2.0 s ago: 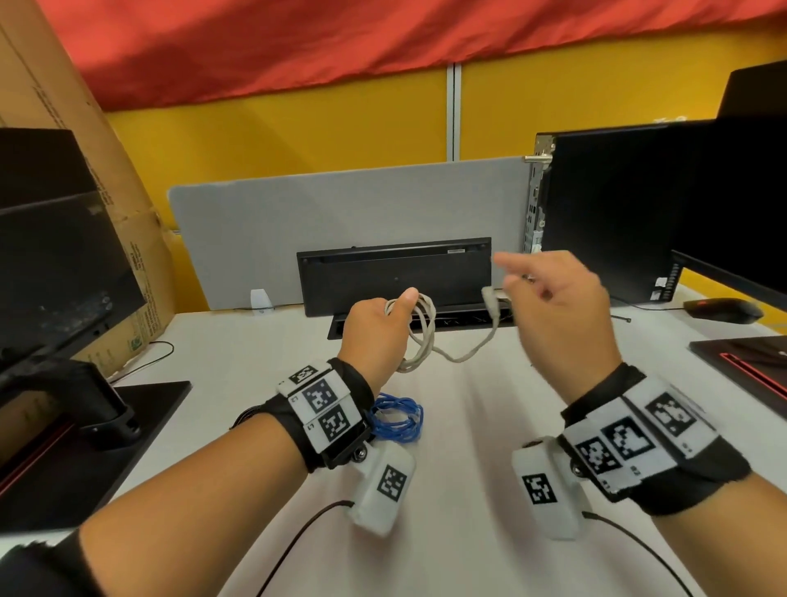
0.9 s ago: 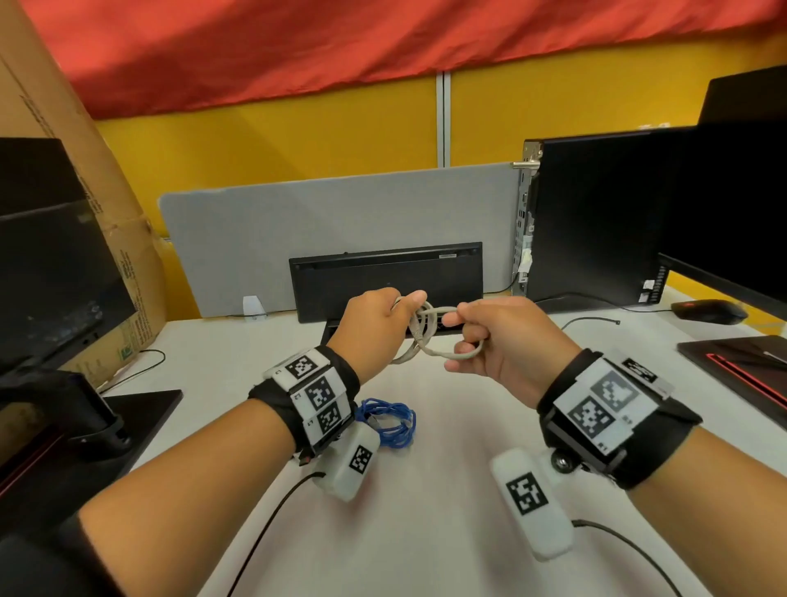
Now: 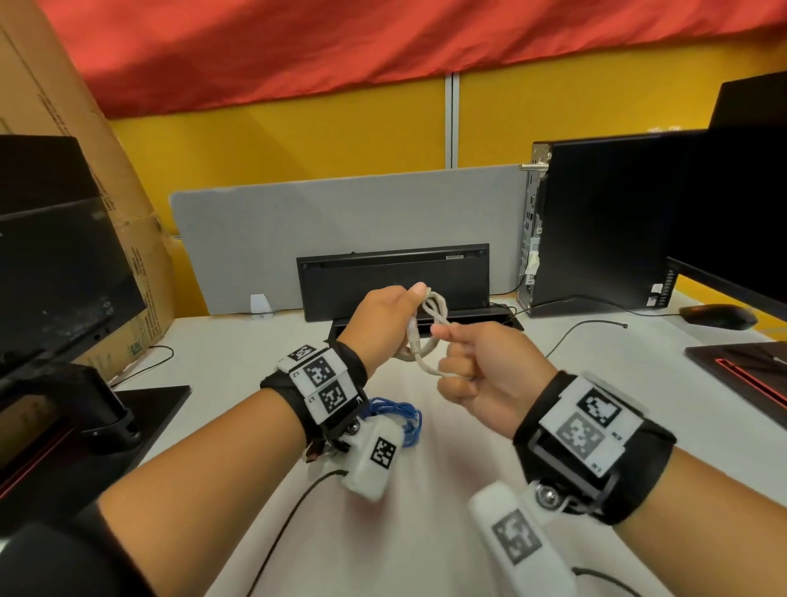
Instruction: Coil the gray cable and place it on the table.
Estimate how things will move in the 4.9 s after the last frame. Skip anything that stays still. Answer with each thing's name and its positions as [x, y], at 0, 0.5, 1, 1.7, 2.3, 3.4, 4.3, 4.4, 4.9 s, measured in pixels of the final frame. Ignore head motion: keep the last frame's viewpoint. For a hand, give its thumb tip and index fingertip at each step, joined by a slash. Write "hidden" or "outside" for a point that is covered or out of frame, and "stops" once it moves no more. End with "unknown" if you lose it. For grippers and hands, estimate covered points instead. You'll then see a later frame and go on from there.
gray network cable: [427, 326] [423, 328] [458, 312] [439, 328] [435, 329] [435, 304] [396, 266] [393, 262] [399, 273]
left hand: [422, 282]/[415, 316] [410, 287]/[404, 320] [432, 268]/[452, 295] [431, 309]/[448, 322] [418, 313]/[423, 323] [414, 296]/[425, 310] [385, 262]/[395, 271] [381, 261]/[391, 269] [386, 273]/[387, 273]
right hand: [448, 336]/[429, 330] [492, 310]/[484, 327] [449, 317]/[436, 322] [453, 313]/[445, 321] [470, 339]/[467, 353] [471, 305]/[467, 312] [425, 266]/[421, 259] [434, 269]/[419, 258] [413, 274]/[422, 255]

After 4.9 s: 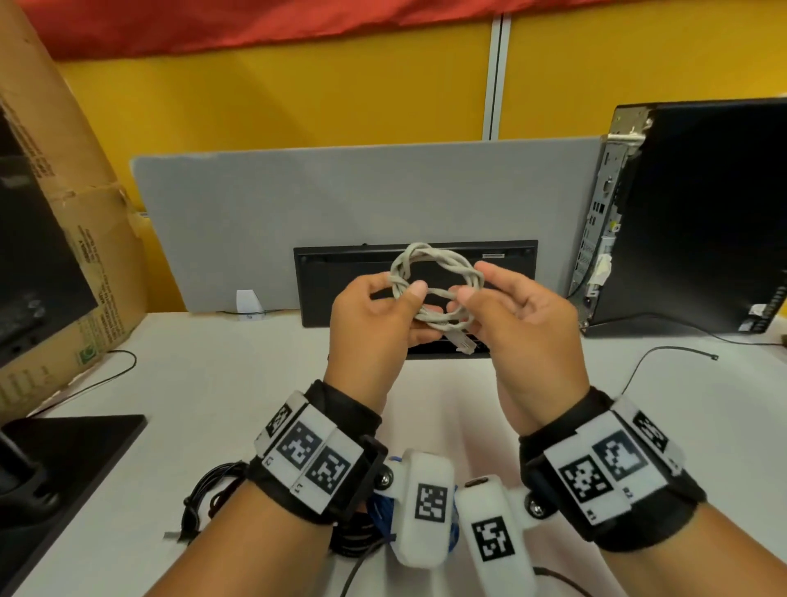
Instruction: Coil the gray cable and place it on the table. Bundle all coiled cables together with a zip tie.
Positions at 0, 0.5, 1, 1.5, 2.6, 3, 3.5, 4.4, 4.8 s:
gray network cable: [437, 287] [436, 306] [455, 306] [444, 294] [456, 302] [419, 282] [426, 283] [370, 267] [444, 301]
black zip tie: [662, 347] [662, 347] [662, 347] [662, 347] [662, 347] [662, 347] [610, 399] [438, 294] [392, 278]
left hand: [417, 285]/[417, 283] [412, 298]/[427, 321] [424, 287]/[456, 307] [416, 277]/[435, 294] [424, 296]/[441, 301] [397, 268]/[403, 269] [405, 269]/[412, 271] [366, 268]/[366, 258] [437, 291]/[443, 286]
right hand: [459, 290]/[473, 260] [461, 297]/[442, 269] [448, 296]/[438, 269] [431, 305]/[410, 306] [442, 351]/[451, 314] [559, 349]/[535, 344] [653, 378]/[639, 373] [480, 295]/[474, 307] [458, 296]/[451, 308]

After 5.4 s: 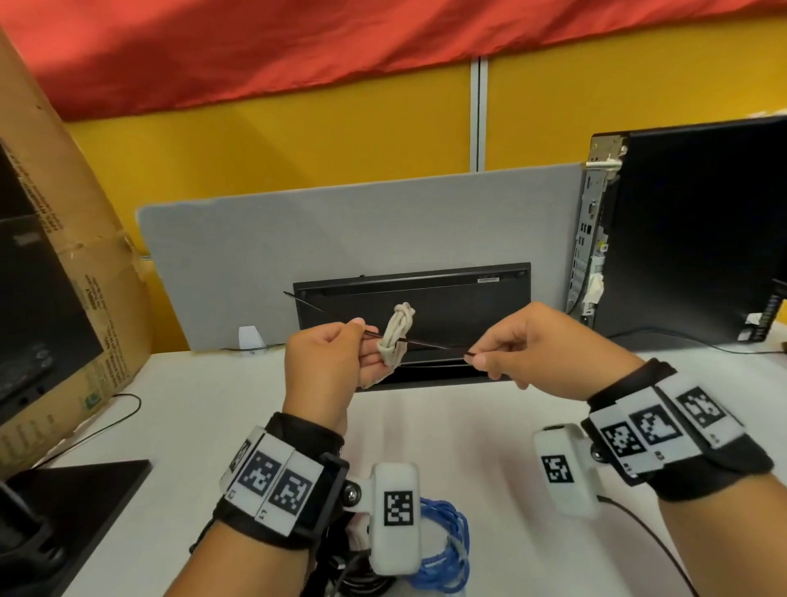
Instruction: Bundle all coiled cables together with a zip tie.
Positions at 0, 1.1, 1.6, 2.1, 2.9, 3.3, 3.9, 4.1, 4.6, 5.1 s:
gray network cable: [395, 336] [484, 438] [489, 440] [542, 425] [566, 410] [545, 417] [507, 441] [513, 451] [489, 413] [483, 448]
black zip tie: [418, 343] [416, 347] [439, 355] [489, 417] [557, 385] [581, 405] [504, 388] [519, 415] [525, 338] [516, 452]
coiled blue cable: [440, 545] [440, 545] [440, 545] [426, 550] [417, 374] [493, 377] [495, 403] [507, 420] [498, 439] [502, 499]
left hand: [364, 321]/[383, 330] [432, 340]/[444, 328] [441, 344]/[454, 328] [423, 508]/[396, 496] [393, 358]/[390, 364] [469, 346]/[465, 346] [420, 333]/[427, 346] [410, 332]/[416, 346] [451, 329]/[454, 335] [394, 439]/[396, 447]
right hand: [470, 356]/[467, 366] [439, 351]/[426, 349] [446, 337]/[445, 356] [460, 371]/[463, 392] [484, 356]/[487, 377] [476, 352]/[490, 376] [477, 371]/[484, 385] [493, 366]/[513, 386] [459, 344]/[455, 349] [439, 371]/[445, 388]

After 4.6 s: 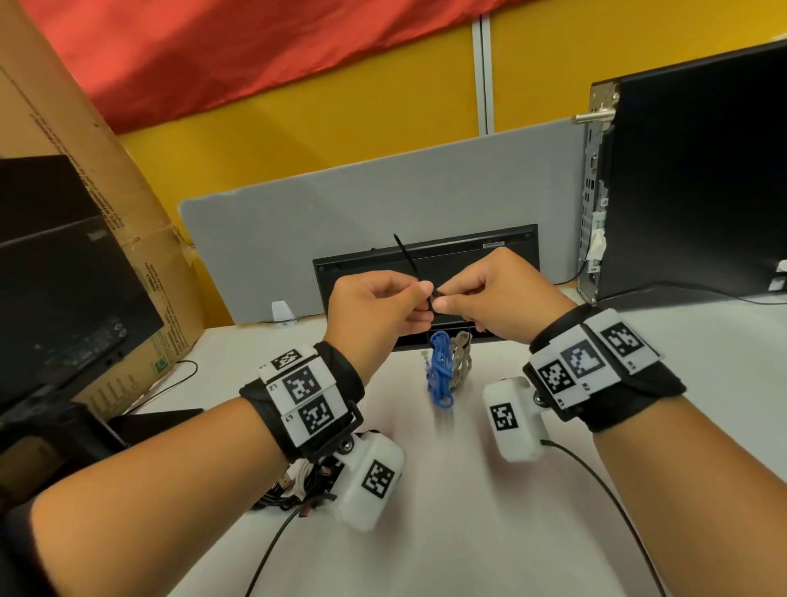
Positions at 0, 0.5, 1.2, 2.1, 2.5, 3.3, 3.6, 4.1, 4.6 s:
gray network cable: [460, 358] [454, 388] [458, 385] [469, 375] [466, 377] [462, 369] [452, 371] [457, 388] [464, 388]
black zip tie: [418, 276] [432, 341] [415, 329] [440, 350] [381, 297] [400, 279] [414, 299] [410, 320] [412, 325]
coiled blue cable: [440, 369] [445, 413] [443, 423] [450, 408] [450, 409] [450, 394] [450, 406] [445, 426] [452, 426]
thick coiled black cable: [369, 443] [369, 443] [377, 418] [415, 346] [418, 350] [418, 382] [416, 399] [410, 412] [417, 412]
coiled white USB cable: [295, 480] [295, 480] [295, 480] [295, 480] [295, 480] [295, 480] [314, 481] [329, 481] [347, 410]
left hand: [424, 286]/[427, 292] [388, 386]/[390, 393] [380, 394]/[367, 397] [414, 317]/[420, 310] [401, 310]/[393, 304] [405, 289]/[408, 291] [410, 314]/[414, 310] [343, 452]/[320, 444] [346, 385]/[342, 380]
right hand: [433, 299]/[430, 304] [415, 324]/[421, 338] [411, 336]/[419, 350] [423, 330]/[441, 353] [419, 330]/[439, 350] [421, 299]/[417, 299] [409, 313]/[406, 323] [406, 327]/[408, 340] [405, 332]/[411, 347]

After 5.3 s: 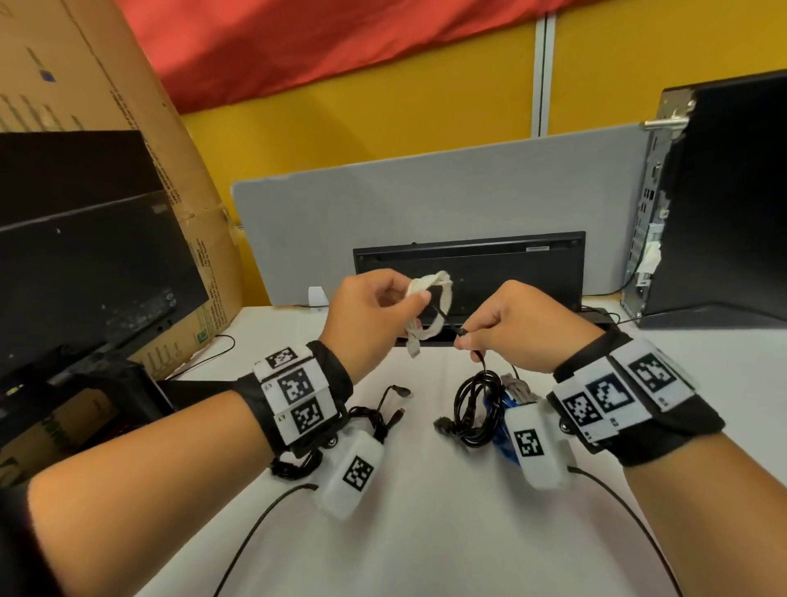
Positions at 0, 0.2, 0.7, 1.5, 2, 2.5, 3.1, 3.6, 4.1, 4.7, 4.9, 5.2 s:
gray network cable: [519, 391] [515, 390] [502, 393] [504, 384] [495, 395] [505, 394] [513, 395] [504, 387] [508, 375] [486, 398] stops
black zip tie: [460, 331] [479, 360] [503, 367] [463, 317] [457, 323] [455, 327] [506, 369] [440, 296] [440, 325] [451, 319] [447, 324] [446, 326]
coiled blue cable: [503, 428] [502, 426] [498, 423] [492, 412] [497, 429] [500, 424] [501, 406] [498, 420] [495, 400] [487, 429] stops
thick coiled black cable: [476, 407] [474, 408] [457, 404] [460, 389] [456, 407] [465, 408] [473, 417] [467, 406] [471, 381] [436, 425] stops
coiled white USB cable: [429, 306] [464, 328] [460, 343] [457, 407] [449, 441] [464, 435] [481, 440] [471, 432] [463, 417] [446, 460] stops
thin coiled black cable: [373, 420] [373, 420] [373, 420] [373, 420] [360, 434] [380, 365] [466, 337] [451, 340] [454, 380] [430, 404] stops
small coiled black cable: [295, 464] [295, 464] [295, 464] [295, 464] [295, 464] [295, 464] [295, 464] [295, 464] [295, 464] [295, 464] [275, 465] [283, 456]
left hand: [420, 293]/[417, 299] [465, 319]/[467, 312] [444, 310]/[450, 317] [457, 299]/[459, 307] [364, 410]/[348, 411] [387, 348]/[379, 358] [452, 314]/[461, 322] [445, 316]/[453, 315] [434, 294]/[434, 305] [373, 365]/[374, 366] [309, 421]/[310, 401] [299, 426]/[290, 418]
right hand: [453, 337]/[472, 360] [458, 337]/[467, 358] [466, 330]/[472, 355] [459, 313]/[456, 322] [448, 330]/[453, 342] [445, 336]/[458, 354] [456, 340]/[466, 357] [453, 328]/[452, 340] [466, 294]/[464, 295] [442, 328]/[440, 335] [436, 333]/[439, 343] [435, 335]/[438, 344]

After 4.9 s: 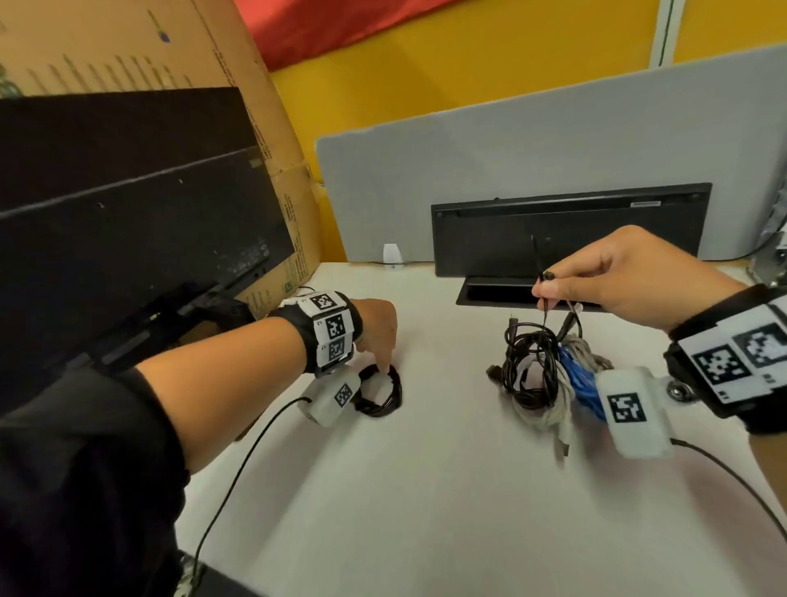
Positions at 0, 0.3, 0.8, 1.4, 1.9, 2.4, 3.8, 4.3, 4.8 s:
gray network cable: [585, 356] [590, 357] [607, 354] [613, 339] [608, 336] [579, 362] [601, 285] stops
black zip tie: [545, 276] [544, 277] [550, 277] [532, 237] [530, 233] [502, 280] [605, 213] stops
coiled blue cable: [582, 385] [580, 381] [590, 366] [605, 354] [600, 354] [552, 367] [599, 311] stops
thick coiled black cable: [529, 382] [530, 382] [548, 384] [560, 372] [554, 372] [537, 336] [549, 322] [556, 324] [556, 326]
coiled white USB cable: [550, 406] [549, 404] [566, 408] [569, 405] [569, 401] [509, 355] [568, 323] stops
thin coiled black cable: [531, 352] [533, 353] [561, 350] [574, 338] [565, 338] [528, 318] [520, 280] [528, 277] [527, 281]
small coiled black cable: [379, 390] [381, 387] [499, 264] [636, 245] [630, 242] [576, 291] [485, 212] [493, 203] [494, 209]
left hand: [390, 366]/[389, 349] [380, 370]/[371, 363] [467, 255]/[459, 266] [523, 255]/[530, 266] [530, 252]/[533, 263] [484, 232]/[486, 237] [569, 199]/[570, 213] [572, 194]/[568, 213] [571, 200]/[576, 214]
right hand: [532, 285]/[534, 295] [530, 287]/[533, 296] [537, 287]/[550, 303] [546, 270]/[557, 290] [543, 267]/[545, 287] [566, 273]/[583, 294] [618, 186]/[592, 177] [618, 190]/[587, 180] [611, 192]/[584, 181]

